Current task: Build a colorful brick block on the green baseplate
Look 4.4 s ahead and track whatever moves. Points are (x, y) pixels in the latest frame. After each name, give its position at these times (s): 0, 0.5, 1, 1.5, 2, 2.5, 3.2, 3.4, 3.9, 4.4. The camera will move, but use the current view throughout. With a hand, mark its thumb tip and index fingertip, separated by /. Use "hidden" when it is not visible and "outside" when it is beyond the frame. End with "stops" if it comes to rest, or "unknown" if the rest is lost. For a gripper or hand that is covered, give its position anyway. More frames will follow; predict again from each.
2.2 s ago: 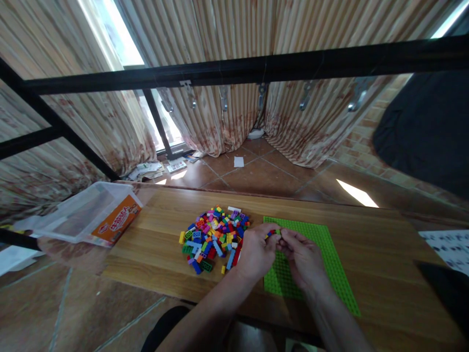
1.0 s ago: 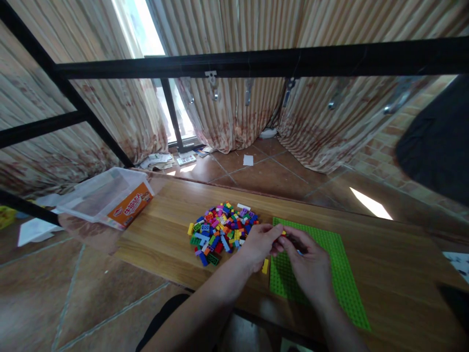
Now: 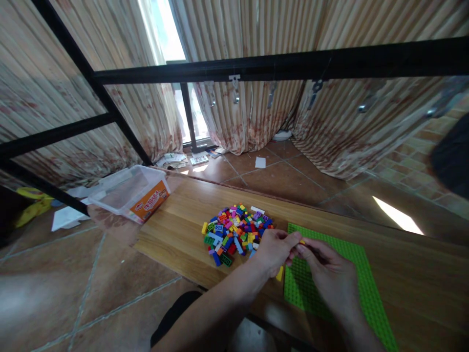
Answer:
small lime green brick: hidden hidden hidden (296, 240) (310, 246) (294, 243) (276, 240) (271, 239) (272, 254) (272, 254)
small yellow brick: (303, 242) (301, 242) (301, 243) (300, 241) hidden hidden hidden hidden (291, 256) hidden
left hand: (303, 230)/(297, 248) (301, 231)/(297, 249) (297, 234)/(297, 249) (299, 230)/(295, 243) (296, 227)/(290, 235) (297, 238)/(297, 251) (277, 224)/(277, 232) (279, 229)/(277, 235) (275, 241)/(271, 251) (271, 235)/(272, 247)
right hand: (298, 246)/(297, 242) (297, 246)/(297, 241) (298, 247)/(298, 242) (299, 246)/(298, 240) (315, 241)/(309, 240) (301, 240)/(298, 251) (319, 238)/(319, 251) (291, 242)/(292, 255) (279, 246)/(273, 251) (285, 244)/(280, 248)

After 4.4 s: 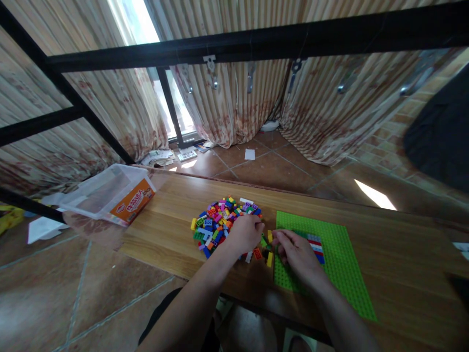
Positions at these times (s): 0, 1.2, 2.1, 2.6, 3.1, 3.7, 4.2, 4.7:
small yellow brick: hidden (287, 228) (312, 226) (269, 235) hidden hidden hidden hidden
small red brick: hidden hidden hidden hidden (266, 237) (273, 233) (281, 228) (283, 229)
left hand: (261, 225)/(262, 236) (285, 229)/(288, 239) (286, 228)/(293, 233) (253, 226)/(254, 230) (258, 232)/(258, 233) (269, 207)/(283, 217) (283, 234)/(281, 229) (283, 231)/(284, 231)
right hand: (275, 232)/(270, 236) (289, 227)/(285, 228) (310, 229)/(309, 231) (270, 238)/(270, 238) (268, 239)/(268, 236) (267, 233)/(270, 225) (282, 228)/(279, 227) (283, 227)/(280, 232)

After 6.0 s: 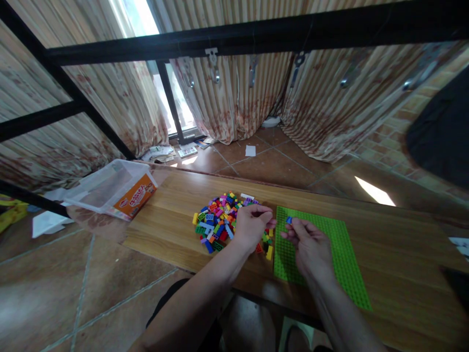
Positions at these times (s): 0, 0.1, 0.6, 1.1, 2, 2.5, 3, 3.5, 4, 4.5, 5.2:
clear plastic bin with orange label: (113, 190) (113, 190) (113, 190) (113, 190) (123, 181) (128, 177) (168, 182) (178, 182) (181, 183) (183, 183) (185, 184)
small red brick: hidden hidden (280, 223) (267, 226) hidden hidden hidden hidden hidden hidden hidden
left hand: (273, 215)/(274, 215) (273, 219)/(274, 217) (279, 223)/(281, 230) (256, 226)/(258, 231) unknown
right hand: (289, 219)/(289, 224) (285, 220)/(283, 224) (281, 220)/(278, 226) (269, 228)/(268, 229) unknown

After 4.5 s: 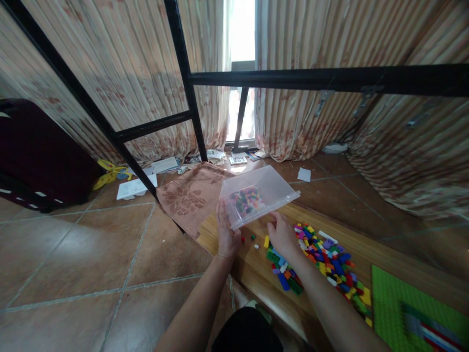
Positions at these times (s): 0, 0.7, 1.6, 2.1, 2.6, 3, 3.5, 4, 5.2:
clear plastic bin with orange label: (257, 196) (261, 198) (216, 184) (195, 178) stops
right hand: (270, 224)/(266, 215) (270, 227)/(264, 220) (279, 224)/(273, 216) (272, 207)/(272, 200) (254, 218)/(253, 211) (270, 215)/(272, 208) (271, 222)/(265, 216) (427, 310)/(398, 290) outside/(440, 324)

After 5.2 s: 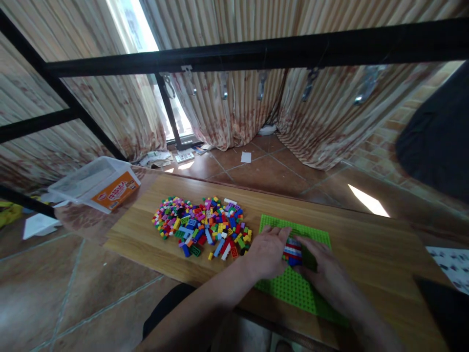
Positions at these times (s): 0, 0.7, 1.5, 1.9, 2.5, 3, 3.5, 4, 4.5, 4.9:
long white brick: (226, 251) hidden hidden (222, 245) (233, 235) (260, 257) (237, 248) (243, 238) (242, 250) (242, 250)
left hand: (286, 263)/(290, 231) (270, 222)/(266, 207) (222, 193)/(221, 190) (223, 195)/(222, 192) (238, 207)/(240, 207) (207, 190)/(208, 188) (207, 190)/(208, 188) (213, 197)/(215, 195) (216, 203)/(222, 202) (229, 226)/(235, 219)
right hand: (297, 264)/(293, 239) (292, 254)/(292, 234) (225, 257)/(224, 241) (221, 250)/(219, 235) (232, 240)/(234, 229) (256, 262)/(255, 245) (239, 253)/(235, 237) (243, 243)/(242, 229) (240, 239)/(238, 231) (241, 239)/(236, 234)

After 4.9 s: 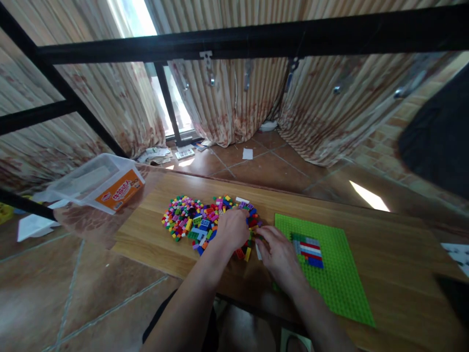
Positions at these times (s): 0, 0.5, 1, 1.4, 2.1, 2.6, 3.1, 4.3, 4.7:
dark blue brick: hidden hidden (249, 216) (288, 231) (328, 239) (319, 240) (318, 242) (318, 247) (319, 246)
left hand: (244, 225)/(249, 218) (244, 229)/(247, 219) (248, 225)/(248, 218) (290, 239)/(293, 231) (313, 246)/(325, 233) (307, 247)/(314, 234) (308, 251)/(316, 240) (308, 255)/(321, 246) (311, 254)/(319, 246)
right hand: (259, 239)/(252, 234) (265, 240)/(258, 236) (283, 235)/(275, 231) (324, 228)/(318, 225) (329, 241)/(323, 235) (325, 241)/(319, 236) (323, 242)/(318, 236) (318, 251)/(315, 243) (318, 250)/(314, 243)

